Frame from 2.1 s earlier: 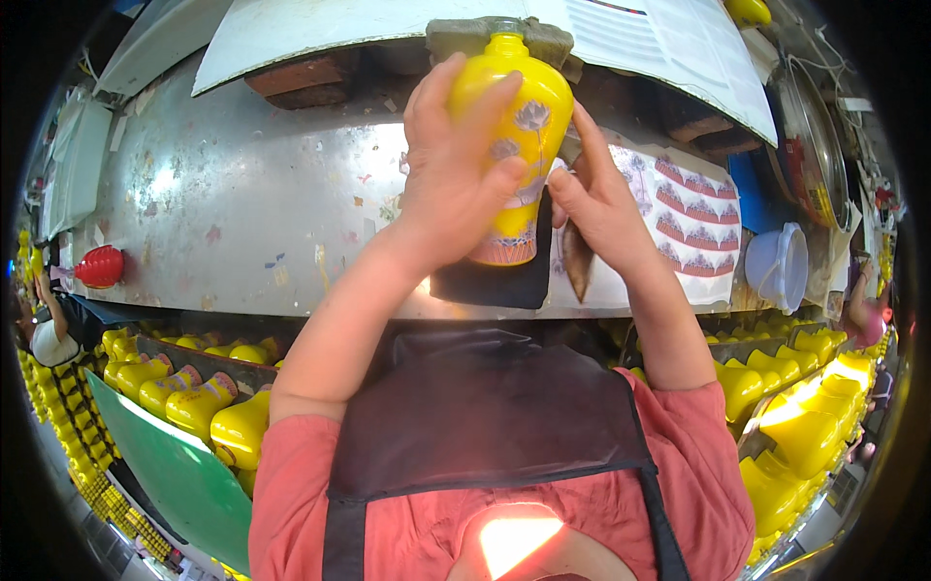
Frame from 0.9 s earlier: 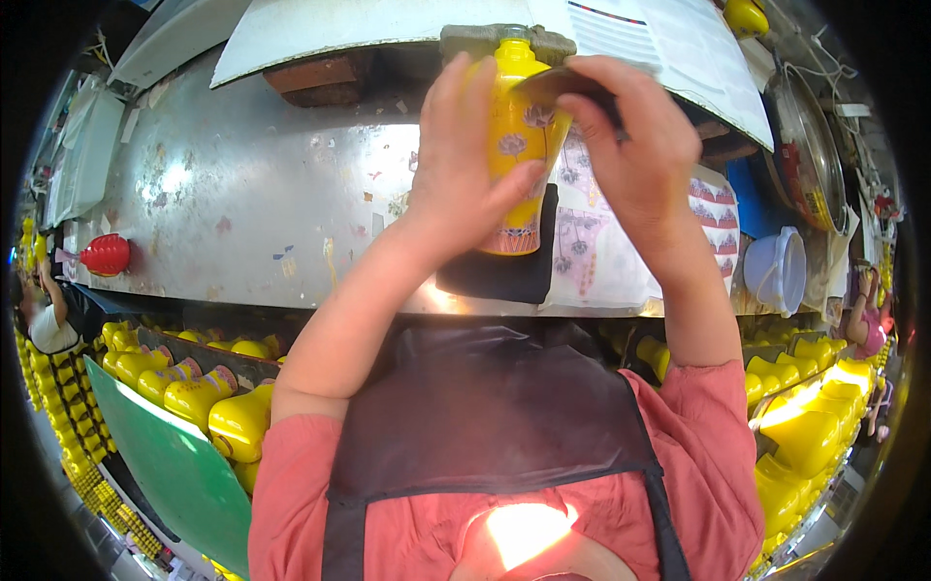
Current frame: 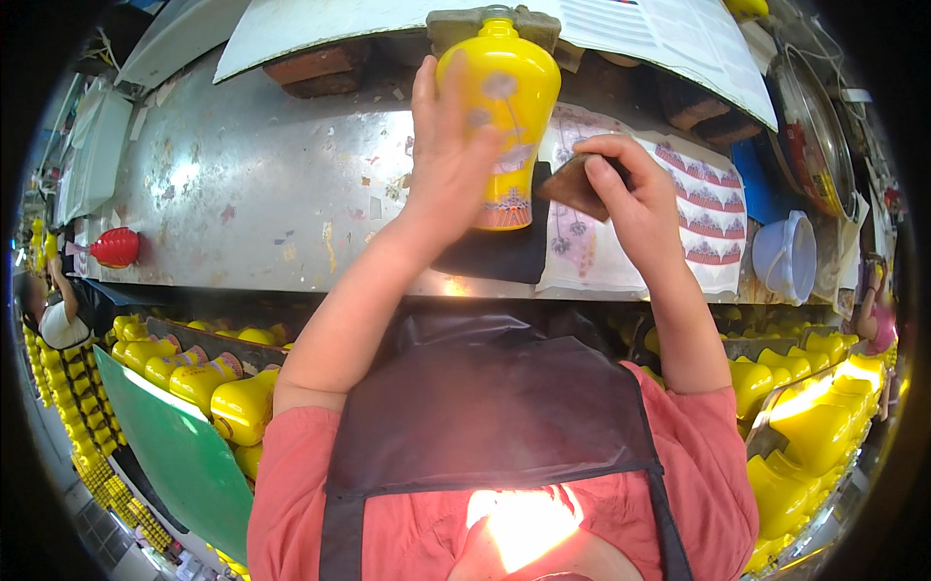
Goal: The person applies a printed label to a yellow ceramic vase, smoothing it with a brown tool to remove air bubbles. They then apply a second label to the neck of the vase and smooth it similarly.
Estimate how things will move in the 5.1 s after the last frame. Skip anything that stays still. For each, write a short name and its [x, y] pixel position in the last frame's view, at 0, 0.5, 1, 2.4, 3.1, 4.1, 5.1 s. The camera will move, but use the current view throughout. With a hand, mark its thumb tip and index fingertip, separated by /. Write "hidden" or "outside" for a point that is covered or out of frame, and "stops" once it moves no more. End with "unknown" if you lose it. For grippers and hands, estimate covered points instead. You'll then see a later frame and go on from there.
brown smoothing scraper: [579, 186] [552, 214] [558, 200] [571, 117] [593, 109] [499, 177] [574, 99]
left hand: [494, 138]/[451, 57] [508, 145]/[474, 59] [522, 157]/[462, 58] [468, 93]/[442, 60] [429, 86]/[448, 47] [446, 142]/[449, 93] [464, 83]/[454, 56]
right hand: [587, 167]/[576, 146] [523, 149]/[546, 93] [516, 126]/[556, 61] [568, 136]/[569, 113] [574, 122]/[583, 96] [514, 228]/[493, 197] [578, 111]/[591, 77]

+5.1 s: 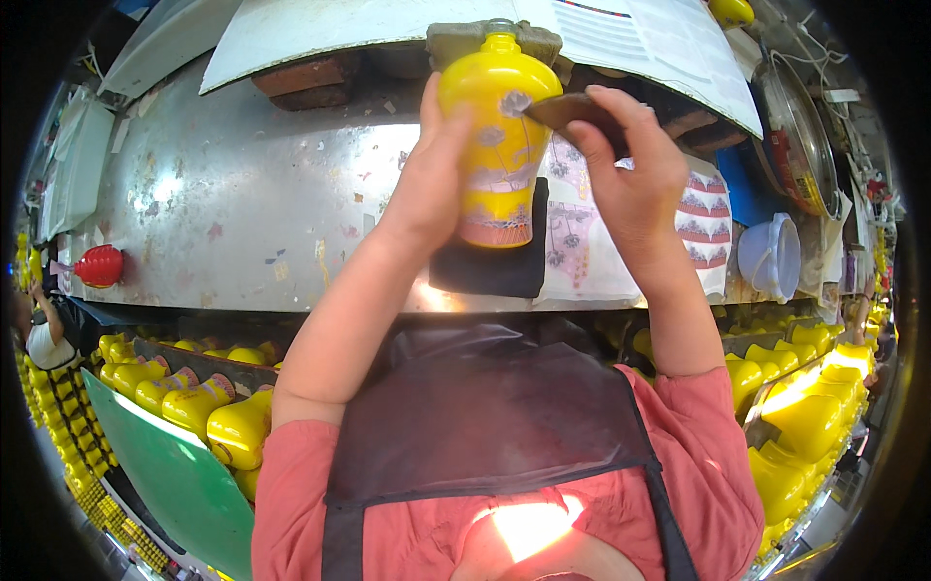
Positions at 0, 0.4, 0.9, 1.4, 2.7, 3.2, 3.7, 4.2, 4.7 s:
brown smoothing scraper: [573, 116] [579, 145] [579, 139] [551, 123] [538, 61] [493, 138] [538, 61] [551, 83] [551, 193]
left hand: [464, 100]/[449, 69] [481, 130]/[428, 85] [475, 127]/[440, 81] [497, 149]/[434, 78] [486, 67]/[485, 59] [466, 66]/[484, 54] [522, 110]/[476, 54] [502, 131]/[434, 60] [525, 244]/[469, 123]
right hand: [576, 127]/[590, 95] [571, 156]/[598, 132] [579, 151]/[597, 138] [550, 120]/[570, 89] [546, 50]/[539, 26] [527, 184]/[495, 161] [546, 55]/[539, 30] [559, 78]/[565, 47] [544, 206]/[560, 191]

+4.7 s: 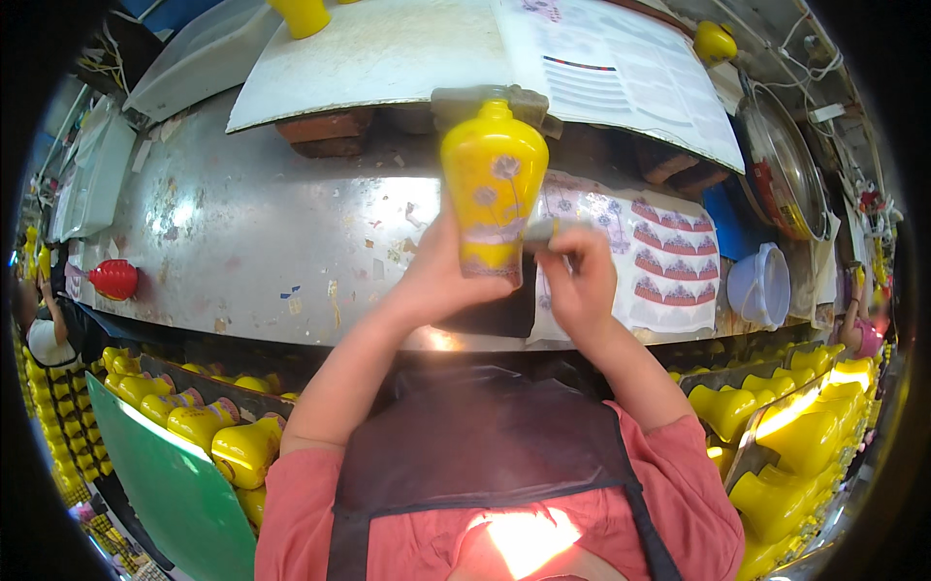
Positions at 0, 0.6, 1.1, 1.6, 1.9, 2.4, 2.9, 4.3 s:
brown smoothing scraper: [541, 241] [540, 202] [571, 210] [620, 143] [622, 154] [617, 169] [605, 200] [579, 183]
thin dark red label strip: [580, 64] [580, 64] [580, 64] [580, 64] [574, 70] [589, 76] [580, 98] [506, 115]
left hand: [517, 288]/[469, 178] [505, 275]/[456, 180] [502, 273]/[448, 191] [485, 223]/[428, 143] [489, 206]/[438, 133] [497, 205]/[440, 131] [496, 199]/[441, 131] [485, 105]/[476, 118]
right hand: [535, 253]/[549, 239] [521, 223]/[531, 215] [588, 192]/[580, 187] [613, 90]/[615, 73] [616, 98]/[610, 97] [626, 113]/[617, 98] [601, 133]/[597, 138] [534, 108]/[545, 127]

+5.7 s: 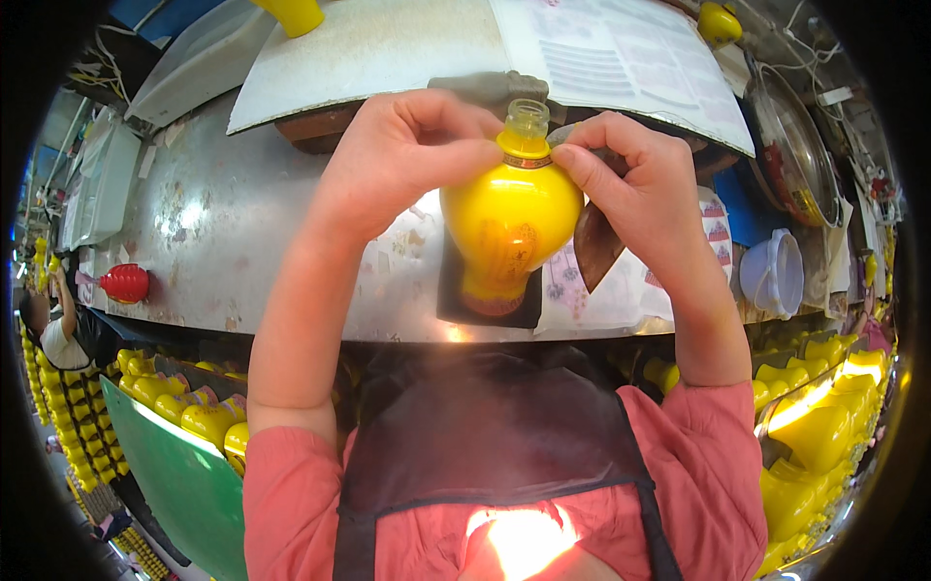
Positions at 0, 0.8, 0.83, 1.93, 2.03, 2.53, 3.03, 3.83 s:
yellow ceramic vase with floral decals: [509, 215] [512, 222] [513, 222] [515, 227] [517, 227] [517, 230] [519, 228] [506, 238]
brown smoothing scraper: [595, 244] [621, 222] [626, 233] [606, 273] [607, 274] [607, 271] [605, 278] [586, 289]
thin dark red label strip: [525, 161] [530, 178] [531, 178] [523, 182] [524, 183] [522, 179] [528, 186] [519, 209]
left hand: [491, 157]/[481, 151] [493, 172]/[482, 166] [493, 173]/[483, 166] [478, 157]/[480, 153] [481, 154]/[482, 152] [466, 190]/[475, 167] [477, 208]/[489, 158] [527, 185]/[512, 145]
right hand: [563, 155]/[567, 149] [575, 133]/[562, 127] [574, 134]/[560, 127] [543, 186]/[544, 155] [548, 187]/[545, 156] [544, 185]/[548, 157] [546, 190]/[549, 162] [549, 187]/[555, 178]

